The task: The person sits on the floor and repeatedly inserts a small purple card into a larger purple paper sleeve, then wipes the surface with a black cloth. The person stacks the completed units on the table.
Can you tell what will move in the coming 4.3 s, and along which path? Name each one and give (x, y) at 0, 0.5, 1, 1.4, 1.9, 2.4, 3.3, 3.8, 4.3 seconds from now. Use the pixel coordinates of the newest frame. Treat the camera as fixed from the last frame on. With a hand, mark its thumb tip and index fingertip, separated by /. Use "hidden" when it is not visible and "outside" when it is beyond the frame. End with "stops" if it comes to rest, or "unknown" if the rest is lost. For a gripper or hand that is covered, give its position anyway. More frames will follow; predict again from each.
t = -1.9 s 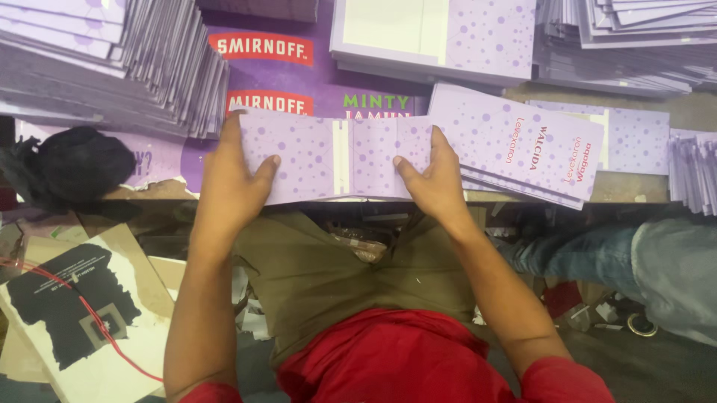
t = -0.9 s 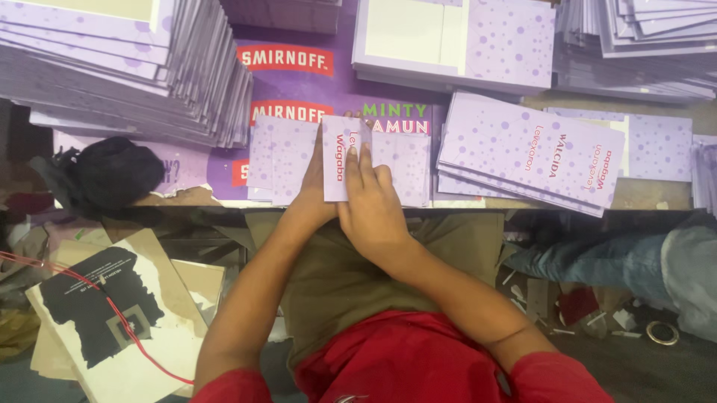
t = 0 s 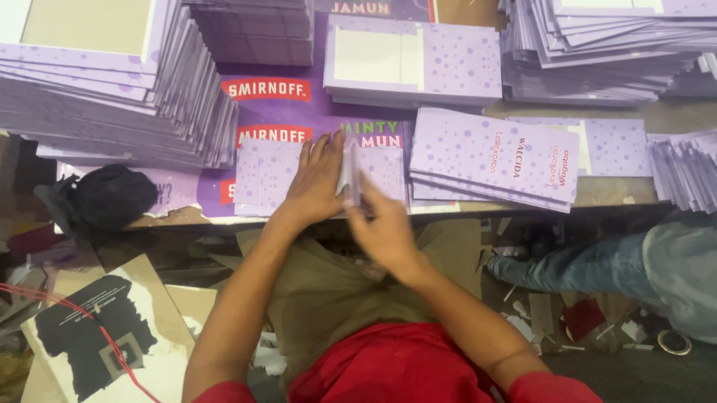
purple dotted folding card: (303, 177) (331, 168) (320, 183) (323, 186) (332, 189) (322, 181) stops
purple dotted sleeve with white panel: (495, 156) (495, 156) (495, 156) (495, 156) (495, 156) (503, 157) (506, 159) (510, 153) (551, 171)
left hand: (353, 194)/(341, 140) (330, 223)/(341, 128) (318, 223)/(341, 137) (314, 225)/(352, 150) (360, 213)/(374, 133) (433, 154)/(422, 143) (444, 162)/(431, 151) (440, 165)/(431, 156) (442, 165)/(439, 144)
right hand: (354, 202)/(359, 176) (391, 193)/(397, 174) (380, 213)/(381, 201) (384, 208)/(394, 197) (533, 189)/(551, 197) (553, 188)/(574, 188) (552, 187)/(578, 188) (555, 185)/(589, 186) (625, 199)/(630, 172)

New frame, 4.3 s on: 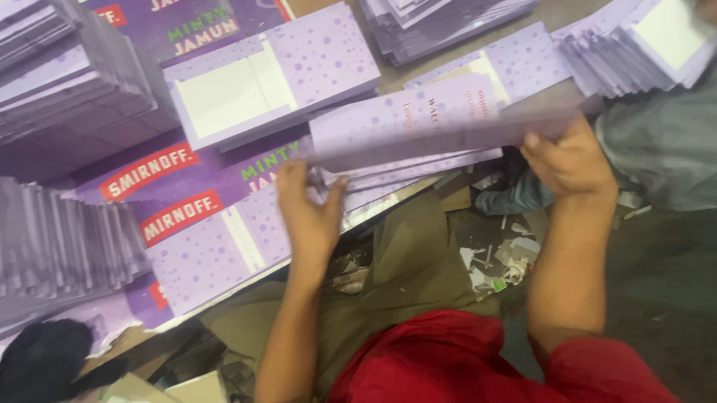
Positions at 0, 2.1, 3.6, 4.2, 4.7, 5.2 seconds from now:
purple dotted sleeve with white panel: (446, 137) (409, 160) (355, 236) (295, 291) (306, 278) (301, 278)
black cloth: (45, 358) hidden (232, 121) (215, 136) stops
right hand: (532, 134)/(525, 102) (489, 176)/(464, 154) (443, 204)/(410, 189) (349, 241)/(339, 222) (361, 254)/(352, 218) (342, 281)/(327, 250)

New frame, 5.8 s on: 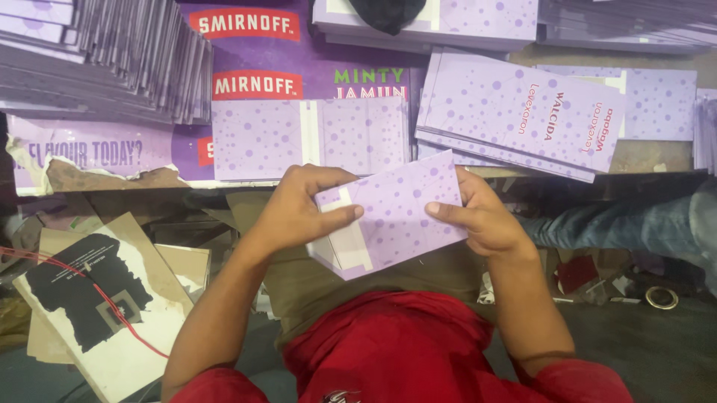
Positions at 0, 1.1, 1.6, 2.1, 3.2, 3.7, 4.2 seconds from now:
purple dotted sleeve with white panel: (358, 227) (363, 216) (381, 203) (383, 197) (317, 153) (317, 145) (334, 163)
left hand: (354, 210)/(357, 189) (342, 182)/(334, 191) (352, 182)/(359, 177) (346, 180)/(353, 166) (361, 207)/(367, 163) (290, 123)/(272, 91) (264, 177)/(256, 149)
right hand: (432, 207)/(421, 174) (423, 217)/(420, 182) (394, 212)/(408, 165) (407, 199)/(410, 179) (394, 154)/(377, 137) (403, 160)/(379, 152) (457, 149)/(412, 137)

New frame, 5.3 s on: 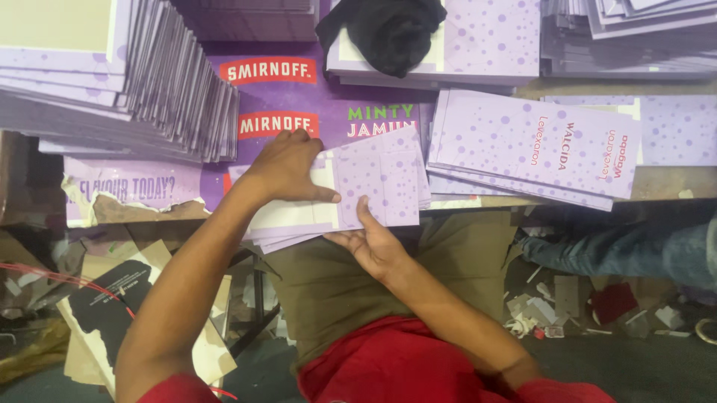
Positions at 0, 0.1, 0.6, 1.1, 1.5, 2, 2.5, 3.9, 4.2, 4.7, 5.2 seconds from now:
purple dotted sleeve with white panel: (332, 193) (331, 199) (319, 168) (377, 185) hidden hidden hidden (329, 114) (322, 102) outside outside
bundle of purple dotted cards: (332, 190) (333, 193) (314, 157) (378, 167) (359, 176) (366, 94) (358, 105) (332, 124) (326, 114) outside outside
left hand: (332, 203)/(316, 155) (333, 206)/(320, 157) (318, 171)/(301, 154) (318, 181)/(304, 168) (340, 145)/(335, 134) (355, 135)/(344, 116) (239, 128)/(242, 125) (188, 120)/(194, 85) (210, 116)/(177, 78) (265, 127)/(238, 105) outside
right hand: (365, 196)/(339, 195) (364, 202)/(341, 197) (359, 246)/(354, 217) (371, 214)/(424, 144) (357, 151)/(372, 127) (358, 106)/(392, 73) (523, 5)/outside (462, 90)/(457, 66) (457, 88)/(458, 59) (373, 23)/outside outside

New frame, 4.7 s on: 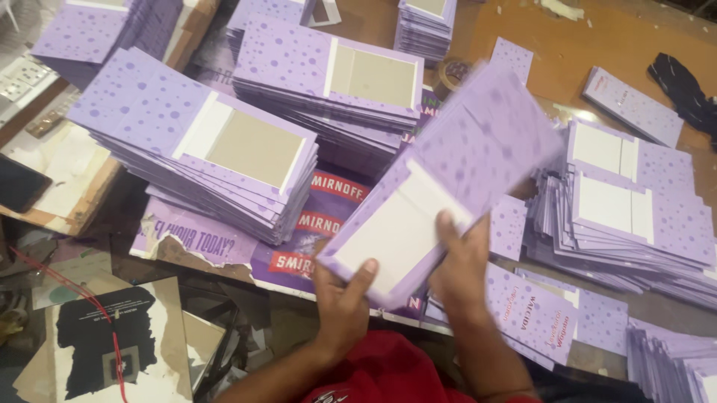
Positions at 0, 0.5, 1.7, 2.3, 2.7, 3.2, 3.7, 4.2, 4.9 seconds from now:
purple dotted sleeve with white panel: (439, 188) (370, 65) (343, 66) (342, 68) (381, 25) hidden hidden hidden hidden
bundle of purple dotted cards: (439, 194) (365, 71) (342, 75) (340, 76) (379, 35) hidden hidden hidden hidden
purple dotted sleeve with white panel: (519, 310) (519, 310) (519, 310) (519, 310) (519, 310) (519, 310) (547, 288) (543, 284) (463, 280)
left hand: (372, 259)/(353, 233) (420, 161)/(402, 138) (415, 233)/(391, 192) (420, 242)/(402, 201) (397, 269)/(389, 237) (476, 253)/(467, 236) (476, 264)/(448, 247) (460, 253)/(452, 246) (394, 237)/(385, 221)
right hand: (443, 218)/(459, 184) (373, 101)/(386, 1) (353, 102)/(322, 30) (349, 114)/(316, 32) (434, 192)/(468, 137) (585, 351)/(627, 368) (559, 318)/(561, 323) (557, 313)/(576, 327) (491, 321)/(487, 308)

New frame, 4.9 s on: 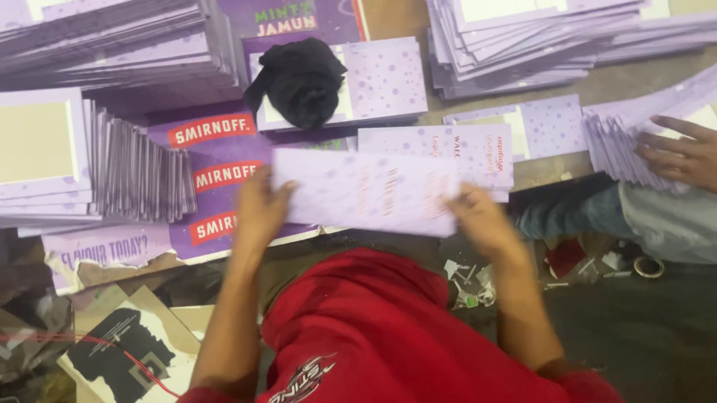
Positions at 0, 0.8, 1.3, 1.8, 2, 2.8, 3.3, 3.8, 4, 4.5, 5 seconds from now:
black cloth: (299, 83) (335, 188) (228, 168) (236, 251) (291, 191) (268, 176) (274, 233) (264, 197) (270, 195) (269, 193) (272, 202)
purple dotted sleeve with white panel: (365, 193) (299, 181) (306, 181) (291, 179) (287, 170) (285, 168) (286, 170) (303, 186) (308, 189) stops
left hand: (295, 182)/(280, 170) (345, 187)/(331, 165) (234, 167)/(223, 157) (238, 254)/(212, 245) (306, 184)/(280, 161) (294, 157)/(277, 143) (264, 226)/(250, 226) (279, 203)/(244, 181) (291, 202)/(257, 173) (288, 207)/(262, 169) (287, 209)/(266, 172)
right hand: (441, 198)/(435, 188) (353, 186)/(344, 186) (352, 183)/(342, 182) (341, 204)/(319, 199) (330, 223)/(326, 194) (323, 226)/(329, 162) (303, 219)/(287, 146) (326, 207)/(291, 154) (318, 184)/(337, 132) (319, 160)/(337, 134) (325, 178)/(323, 151)

